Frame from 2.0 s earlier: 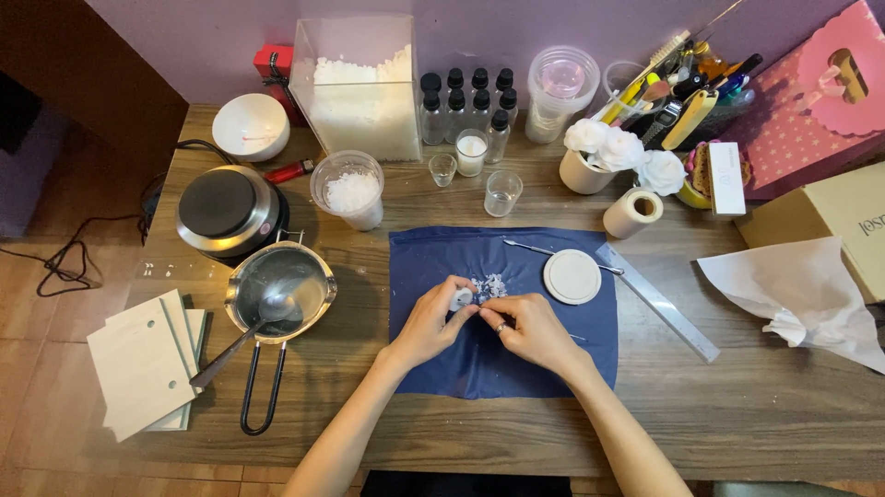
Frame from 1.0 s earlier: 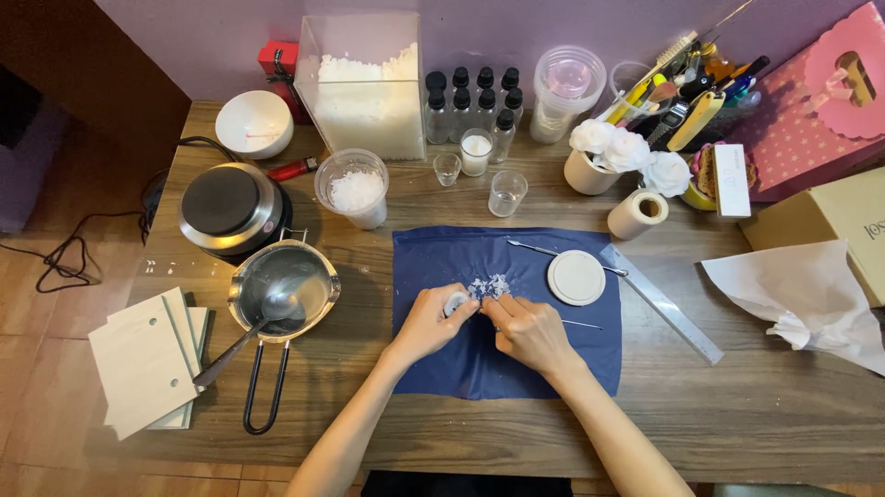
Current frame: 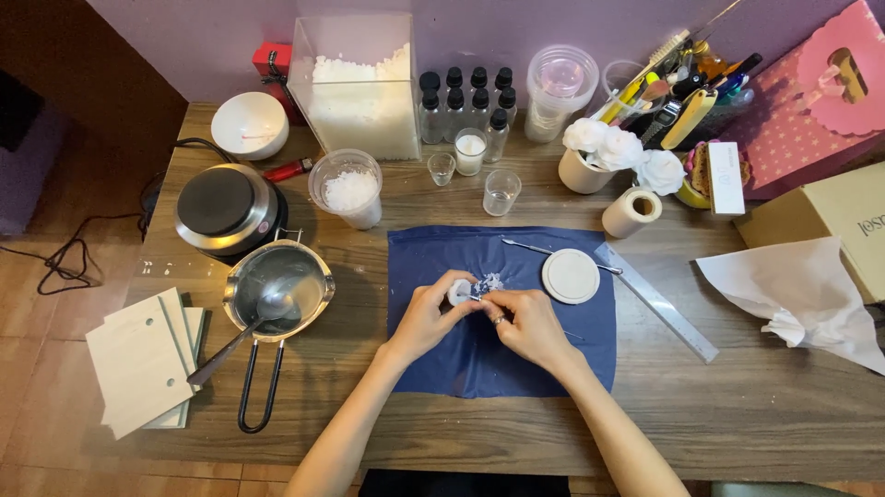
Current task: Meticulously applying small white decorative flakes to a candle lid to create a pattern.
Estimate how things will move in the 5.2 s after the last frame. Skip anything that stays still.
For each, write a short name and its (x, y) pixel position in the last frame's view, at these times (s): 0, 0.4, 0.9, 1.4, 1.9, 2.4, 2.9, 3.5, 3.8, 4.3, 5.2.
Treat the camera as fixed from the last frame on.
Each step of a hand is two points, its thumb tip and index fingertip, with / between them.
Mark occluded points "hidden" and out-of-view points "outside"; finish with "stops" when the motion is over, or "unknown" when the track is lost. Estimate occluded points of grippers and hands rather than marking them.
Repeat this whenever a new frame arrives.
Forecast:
small white wax candle: (460, 291) (458, 297) (456, 300) (451, 306) (453, 298) (462, 291) (459, 292) (455, 300) (450, 306) (447, 316) (454, 302)
left hand: (478, 302)/(475, 282) (475, 304)/(471, 294) (476, 301)/(470, 307) (475, 306)/(463, 325) (473, 302)/(477, 297) (478, 302)/(472, 284) (474, 301)/(472, 285) (471, 302)/(469, 307) (467, 306)/(461, 321) (469, 312)/(458, 337) (471, 306)/(466, 307)
right hand: (483, 305)/(481, 316) (484, 309)/(482, 317) (490, 310)/(497, 323) (502, 320)/(484, 315) (498, 307)/(487, 310) (482, 305)/(492, 319) (484, 308)/(493, 323) (491, 309)/(493, 321) (495, 316)/(488, 322) (500, 319)/(476, 313) (480, 311)/(493, 324)

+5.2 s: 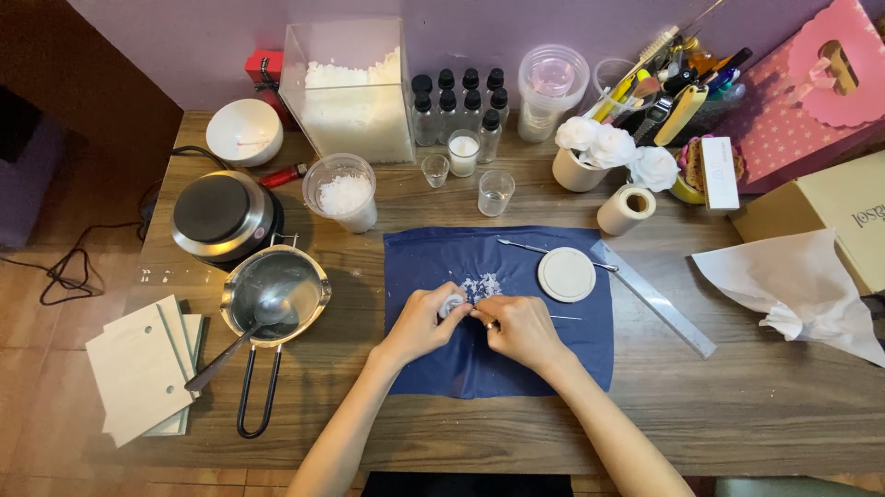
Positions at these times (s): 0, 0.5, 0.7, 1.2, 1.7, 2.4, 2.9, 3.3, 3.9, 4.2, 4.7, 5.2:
small white wax candle: (451, 304) (442, 314) (441, 321) (454, 293) (453, 301) (444, 316) (449, 303) (453, 293) (455, 293) (456, 295) (451, 302) (446, 310)
left hand: (468, 307)/(463, 308) (465, 313)/(451, 334) (464, 318)/(445, 344) (477, 302)/(465, 293) (467, 305)/(464, 305) (460, 320)/(444, 340) (466, 304)/(475, 314) (468, 301)/(465, 288) (467, 303)/(468, 292) (470, 302)/(466, 294) (466, 306)/(461, 313) (463, 312)/(451, 330)
right hand: (477, 312)/(491, 325) (494, 319)/(478, 323) (493, 320)/(472, 319) (481, 309)/(487, 318) (480, 309)/(492, 321) (488, 320)/(483, 326) (492, 307)/(484, 315) (481, 304)/(486, 312) (479, 304)/(484, 312) (483, 304)/(488, 311) (494, 311)/(486, 316) (492, 314)/(484, 319)

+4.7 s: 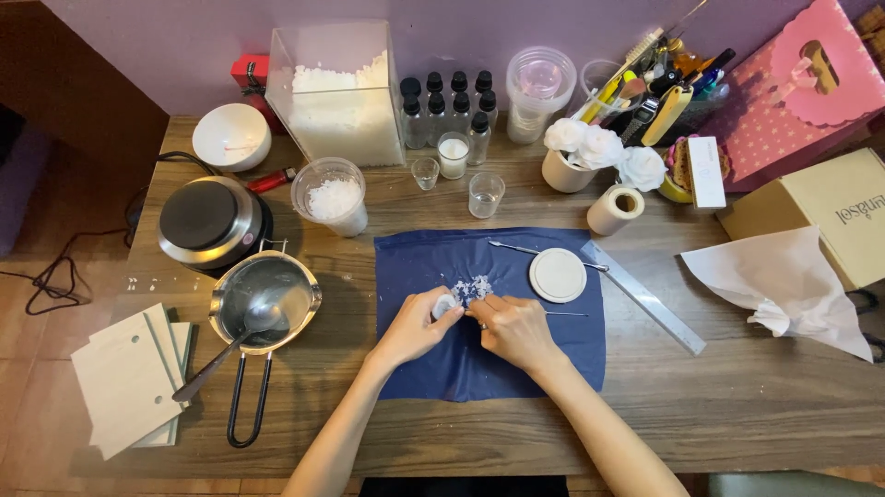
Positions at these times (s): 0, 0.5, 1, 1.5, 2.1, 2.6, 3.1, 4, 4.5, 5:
left hand: (459, 309)/(453, 316) (456, 315)/(444, 333) (455, 318)/(446, 290) (459, 315)/(455, 296) (456, 310)/(460, 305) (454, 311)/(451, 325) (453, 320)/(440, 341) (460, 304)/(454, 298) (460, 304)/(458, 308) (459, 304)/(449, 323)

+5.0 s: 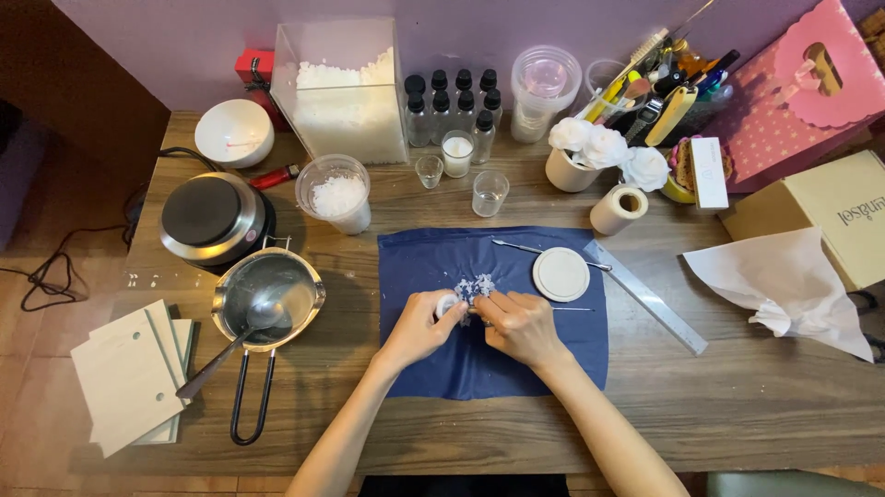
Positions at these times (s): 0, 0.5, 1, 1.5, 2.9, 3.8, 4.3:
left hand: (464, 302)/(455, 321) (459, 313)/(452, 339) (463, 304)/(459, 302) (456, 309)/(460, 299) (457, 309)/(448, 328) (459, 310)/(457, 311) (462, 310)/(457, 325)

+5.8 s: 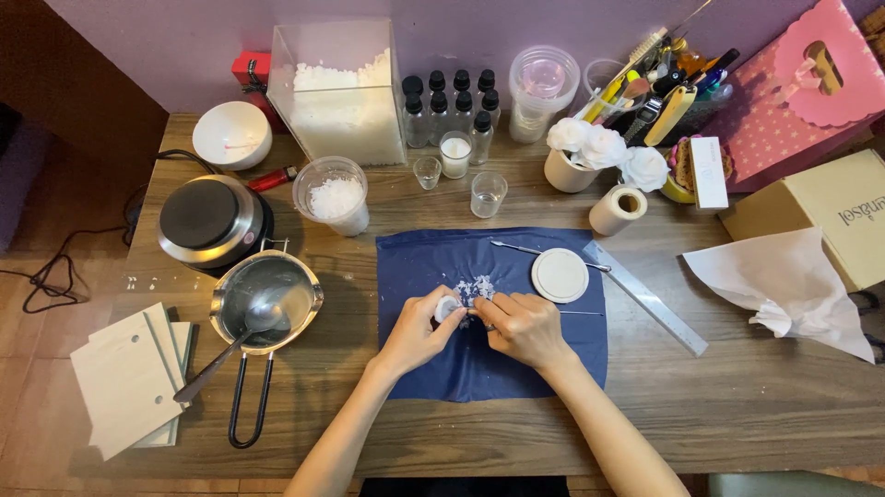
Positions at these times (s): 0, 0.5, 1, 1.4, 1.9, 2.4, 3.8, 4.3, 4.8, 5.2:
small white wax candle: (445, 308) (442, 313) (440, 315) (436, 314) (442, 300) (445, 305) (446, 302) (445, 308) (440, 311) (450, 325)
left hand: (461, 309)/(458, 313) (466, 309)/(457, 328) (465, 313)/(459, 338) (462, 306)/(456, 336) (462, 305)/(456, 299) (458, 306)/(456, 306) (461, 304)/(459, 303) (460, 304)/(457, 318) (457, 314)/(453, 334) (471, 322)/(464, 349)

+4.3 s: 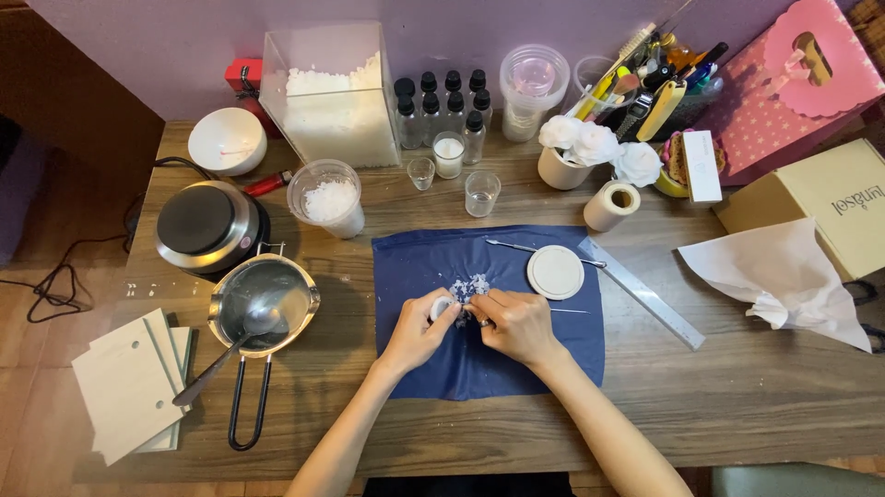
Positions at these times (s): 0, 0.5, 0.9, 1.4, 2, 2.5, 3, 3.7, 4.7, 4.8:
small white wax candle: (441, 308) (436, 311) (447, 325) (441, 302) (439, 297) (437, 304) (437, 309) stops
thin metal carving tool: (563, 311) (560, 311) (562, 313) (560, 307) (551, 336) (552, 333) stops
left hand: (456, 303)/(453, 318) (454, 314)/(450, 334) (468, 321)/(461, 349) (451, 308)/(450, 296) (455, 306)/(447, 286) (457, 308)/(450, 301) (454, 308)/(448, 312) (457, 304)/(445, 316) stops
right hand: (471, 303)/(477, 308) (471, 307)/(481, 317) (474, 296)/(477, 304) (468, 302)/(474, 305) (471, 311)/(449, 281) (469, 314)/(446, 291) (467, 312)/(445, 301) (471, 311)/(448, 295) (467, 314)/(448, 303) (469, 315)/(449, 304)

